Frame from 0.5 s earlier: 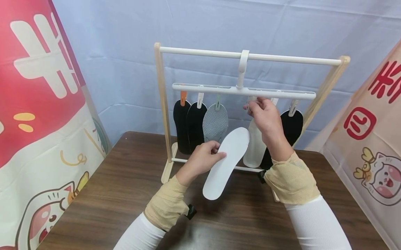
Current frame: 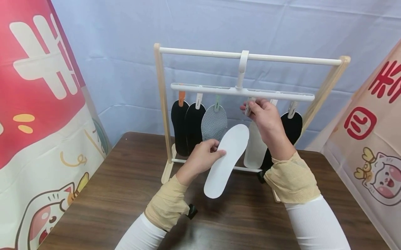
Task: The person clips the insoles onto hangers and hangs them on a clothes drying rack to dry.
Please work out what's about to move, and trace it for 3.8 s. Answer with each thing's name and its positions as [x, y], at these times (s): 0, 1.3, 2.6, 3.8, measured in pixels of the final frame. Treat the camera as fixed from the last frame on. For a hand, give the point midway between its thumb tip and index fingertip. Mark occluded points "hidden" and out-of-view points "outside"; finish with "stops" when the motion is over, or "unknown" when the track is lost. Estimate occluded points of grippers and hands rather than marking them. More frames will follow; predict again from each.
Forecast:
smooth white insole: [227, 160] [229, 155] [231, 152] [234, 148]
left hand: [228, 150] [230, 147] [231, 143] [234, 140]

